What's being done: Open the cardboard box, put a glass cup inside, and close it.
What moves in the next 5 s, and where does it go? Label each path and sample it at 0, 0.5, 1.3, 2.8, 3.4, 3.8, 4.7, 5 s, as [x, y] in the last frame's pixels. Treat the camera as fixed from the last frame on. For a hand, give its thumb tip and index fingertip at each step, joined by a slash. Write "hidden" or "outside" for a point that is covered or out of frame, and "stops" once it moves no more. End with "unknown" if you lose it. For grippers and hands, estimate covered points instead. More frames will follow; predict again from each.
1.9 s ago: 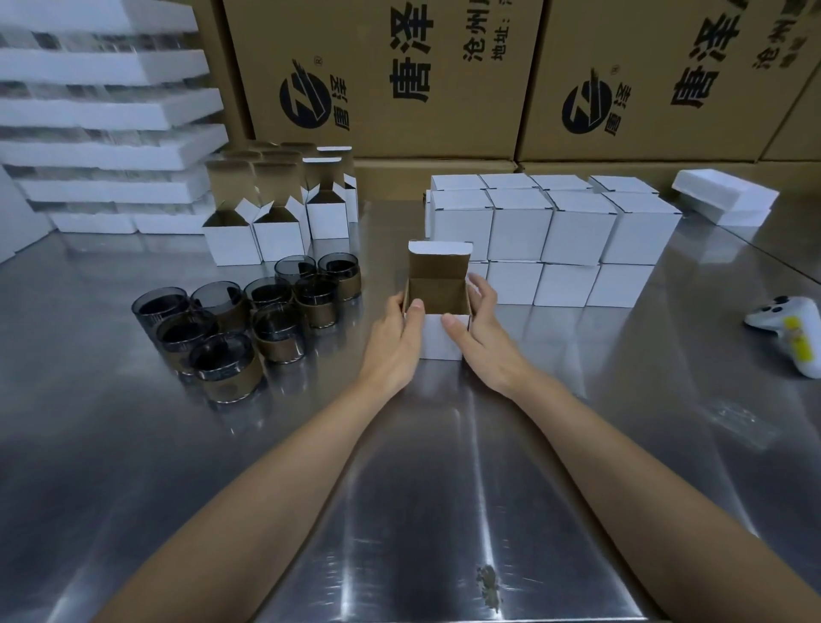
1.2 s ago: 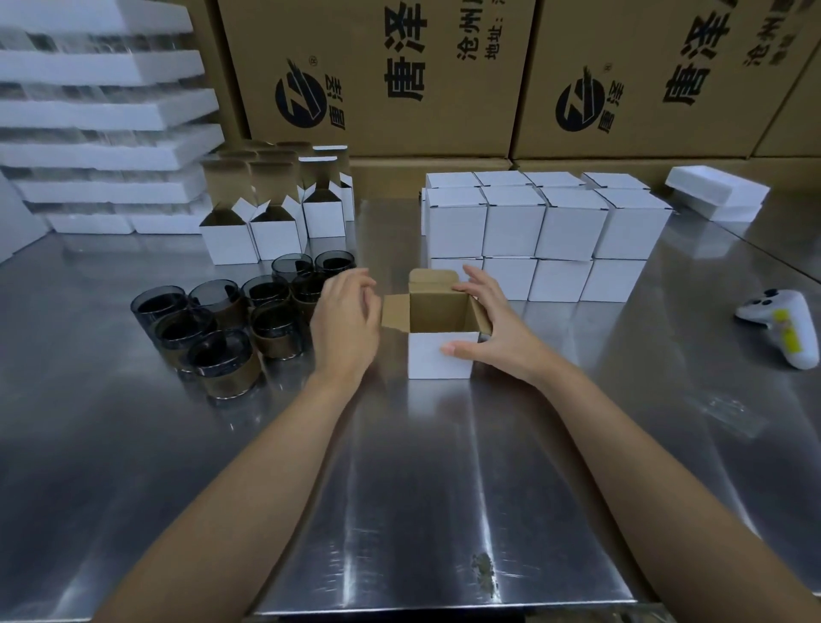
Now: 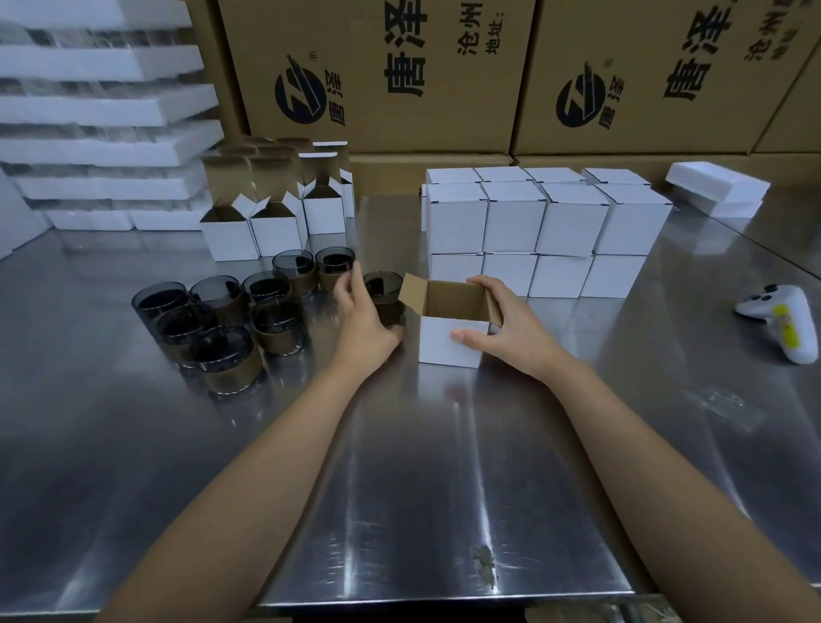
small white cardboard box: [454, 326] [454, 323] [446, 347] [440, 325] [427, 331] [424, 333] [434, 322] [435, 322]
smoked glass cup with brown sleeve: [384, 298] [389, 302] [439, 285] [442, 305] [430, 310] [421, 310] hidden hidden
left hand: [404, 323]/[355, 262] [409, 324]/[354, 265] [455, 310]/[428, 269] [393, 293]/[411, 292] [407, 303]/[415, 285] [408, 298]/[410, 277] [429, 302]/[422, 279] [434, 305]/[424, 280]
right hand: [452, 328]/[466, 281] [453, 325]/[469, 277] [438, 337]/[457, 292] [444, 331]/[475, 282] [425, 328]/[437, 268] [428, 335]/[427, 305] [457, 295]/[446, 282] [460, 297]/[448, 285]

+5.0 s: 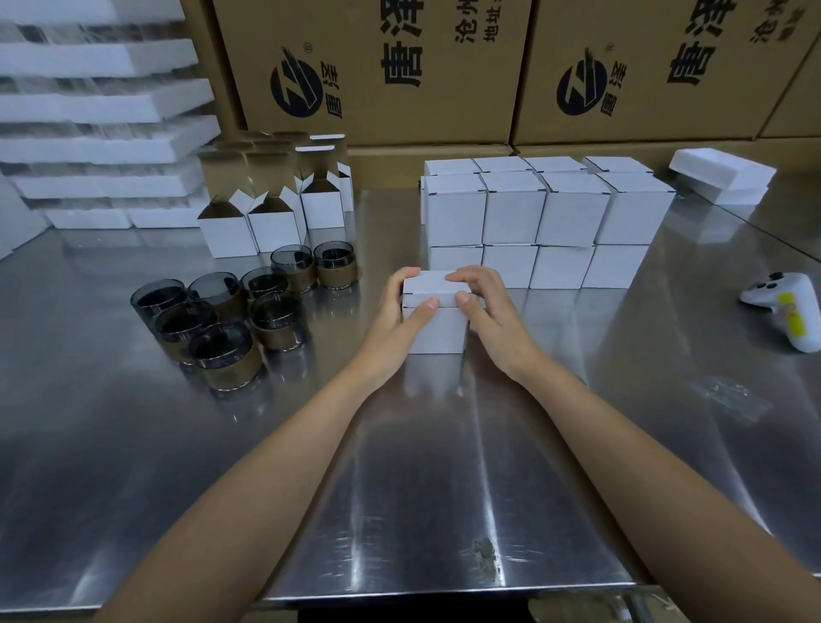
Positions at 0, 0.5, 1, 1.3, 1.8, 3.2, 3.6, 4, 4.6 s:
small white cardboard box: [435, 316] [434, 315] [423, 313] [384, 282] [388, 231] [388, 214] stops
small white cardboard box: [277, 222] [277, 222] [277, 222] [277, 222] [277, 222] [273, 221] [276, 210] [357, 146] [437, 273]
left hand: [433, 299]/[423, 274] [423, 303]/[424, 276] [416, 300]/[421, 275] [387, 278]/[363, 254] [383, 260]/[377, 227] [311, 214]/[299, 206] [310, 206]/[301, 198] [344, 142]/[349, 127] [452, 301]/[455, 249]
right hand: [459, 290]/[447, 278] [456, 310]/[443, 297] [448, 301]/[443, 284] [450, 293]/[441, 280] [433, 311]/[414, 316] [431, 290]/[435, 301] [432, 288]/[435, 302] [436, 289]/[435, 301] [474, 298]/[456, 302]

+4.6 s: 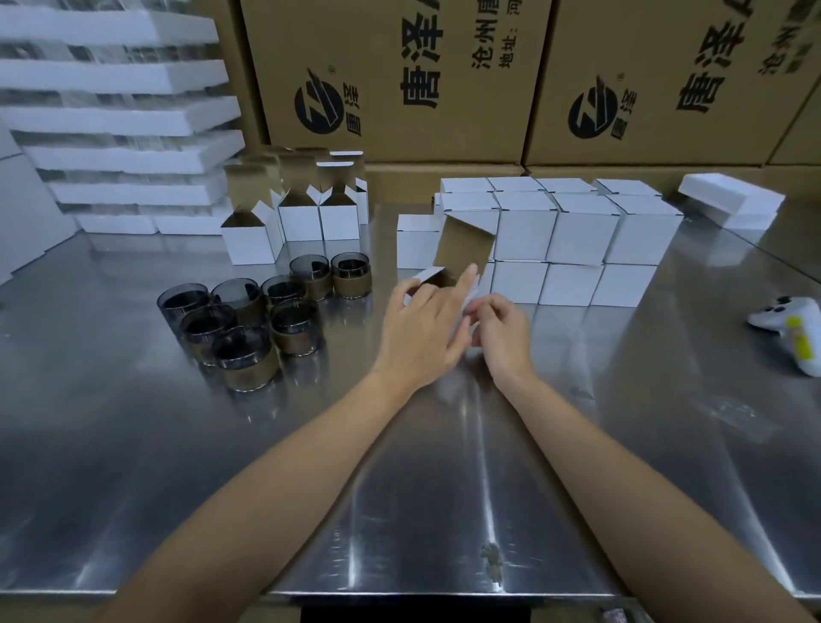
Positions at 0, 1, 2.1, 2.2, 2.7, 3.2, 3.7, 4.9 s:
small white cardboard box: [452, 285] [435, 310] [424, 320] [424, 320] [438, 315] [439, 315] [434, 320] [435, 325]
smoked glass cup with brown sleeve: [351, 275] [351, 275] [344, 270] [345, 270] [368, 284] [363, 280] [398, 265] [435, 295]
left hand: [464, 312]/[468, 263] [379, 293]/[390, 272] [392, 280]/[366, 253] [391, 288]/[366, 254] [390, 300]/[354, 262] [381, 288]/[351, 269] [415, 279]/[382, 237] [434, 301]/[422, 305]
right hand: [484, 312]/[468, 315] [484, 287]/[488, 258] [421, 326]/[454, 305] [421, 326]/[454, 304] [434, 320]/[469, 299] [435, 320]/[469, 298] [426, 325]/[462, 301] [422, 323]/[457, 303]

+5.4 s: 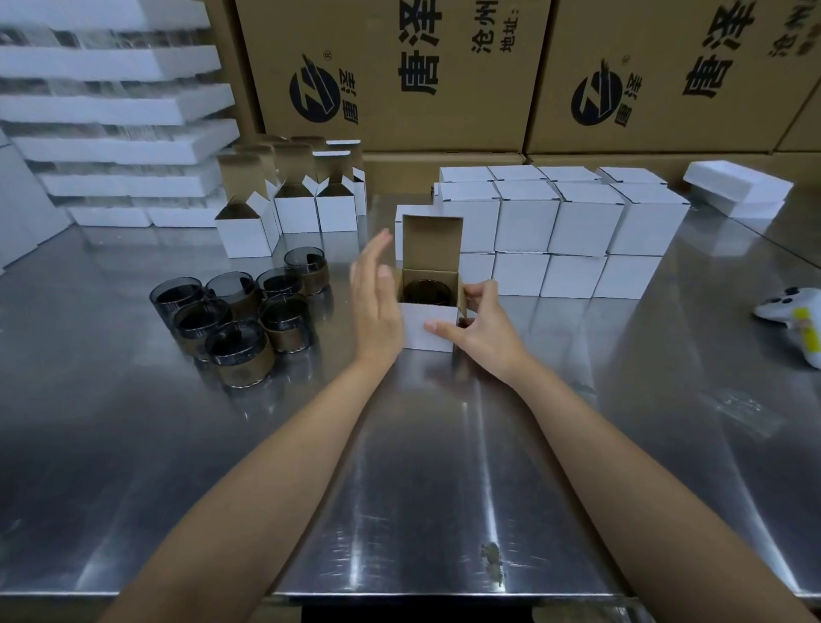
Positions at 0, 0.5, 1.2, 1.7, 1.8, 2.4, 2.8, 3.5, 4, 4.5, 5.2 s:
small white cardboard box: [430, 315] [429, 310] [428, 312] [431, 313] [432, 314] [433, 313] [431, 313] [403, 259] [417, 252] [406, 248] [406, 248]
left hand: [384, 266]/[392, 240] [398, 274]/[411, 263] [410, 284]/[416, 279] [430, 286]/[427, 271] [430, 280]/[425, 269] [428, 300]/[430, 269] [426, 298]/[426, 268] [400, 270]/[378, 237] [399, 273]/[388, 226] [418, 295]/[420, 304] [281, 211]/[262, 210]
right hand: [425, 321]/[460, 290] [432, 312]/[446, 269] [451, 293]/[455, 267] [441, 295]/[441, 277] [444, 292]/[441, 273] [450, 298]/[440, 284] [448, 294]/[449, 278] [468, 294]/[445, 293] [446, 315]/[441, 322] [425, 306]/[427, 308] [429, 305]/[430, 306]

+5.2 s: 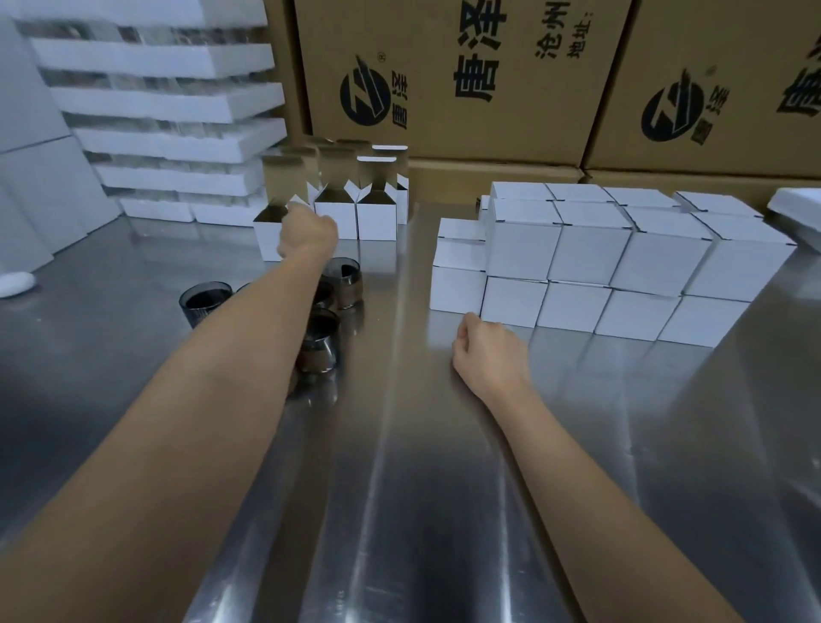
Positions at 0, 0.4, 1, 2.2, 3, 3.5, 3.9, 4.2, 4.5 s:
small white cardboard box: [277, 234] [281, 229] [377, 180] [475, 350] [477, 344] [478, 345] [464, 355] [479, 342] [479, 343]
smoked glass cup with brown sleeve: [318, 342] [318, 342] [318, 342] [318, 342] [318, 342] [318, 342] [325, 344] [405, 323] [409, 325]
left hand: [319, 219]/[301, 215] [305, 234]/[291, 227] [355, 169]/[363, 183] [429, 303]/[421, 284] [429, 324]/[441, 310] [412, 321]/[409, 305] [394, 340]/[380, 297] [409, 336]/[394, 278] [424, 345]/[372, 280]
right hand: [468, 333]/[468, 334] [470, 333]/[469, 334] [468, 324]/[459, 328] [497, 315]/[516, 300] [484, 326]/[509, 308] [463, 350]/[505, 309] [451, 355]/[488, 315] [460, 345]/[508, 308] [462, 344]/[514, 307]

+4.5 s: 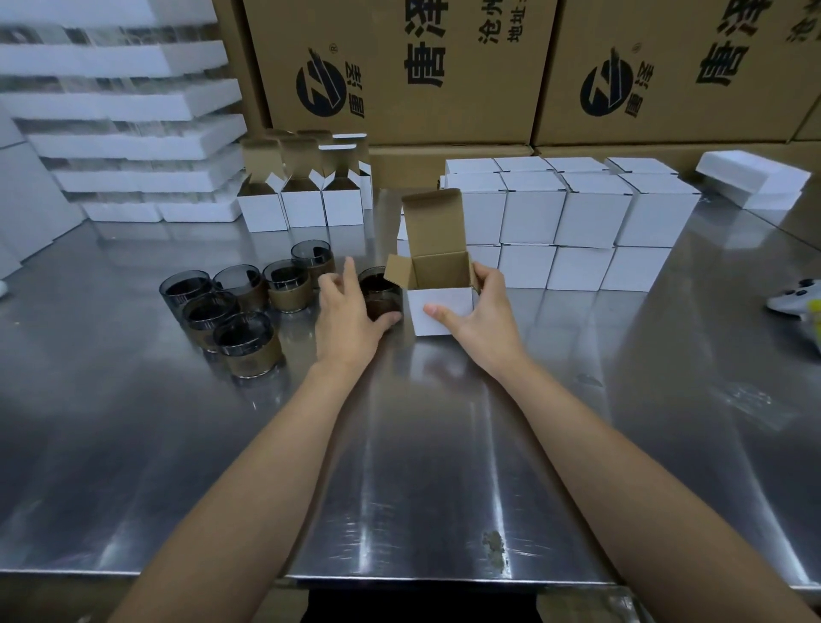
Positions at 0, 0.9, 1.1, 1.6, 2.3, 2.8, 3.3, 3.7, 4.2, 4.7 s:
small white cardboard box: [440, 297] [440, 297] [441, 297] [437, 300] [430, 314] [431, 313] [427, 313] [427, 307] stops
smoked glass cup with brown sleeve: [380, 294] [378, 301] [376, 300] [351, 253] [417, 267] [428, 289] [423, 291] [428, 285] [429, 284] [420, 284]
left hand: [395, 311]/[342, 256] [401, 328]/[343, 255] [390, 327]/[360, 269] [380, 252]/[335, 243] [434, 283]/[401, 261] [430, 285]/[416, 283] [397, 273]/[406, 276] [400, 283]/[407, 284] [401, 282]/[416, 272] [401, 280]/[398, 252]
right hand: [428, 304]/[471, 268] [426, 304]/[472, 266] [427, 302]/[473, 266] [422, 307]/[466, 269] [410, 309]/[446, 275] [414, 312]/[451, 286] [413, 322]/[448, 285] [417, 314]/[485, 268] [423, 310]/[438, 263] [437, 287]/[430, 278]

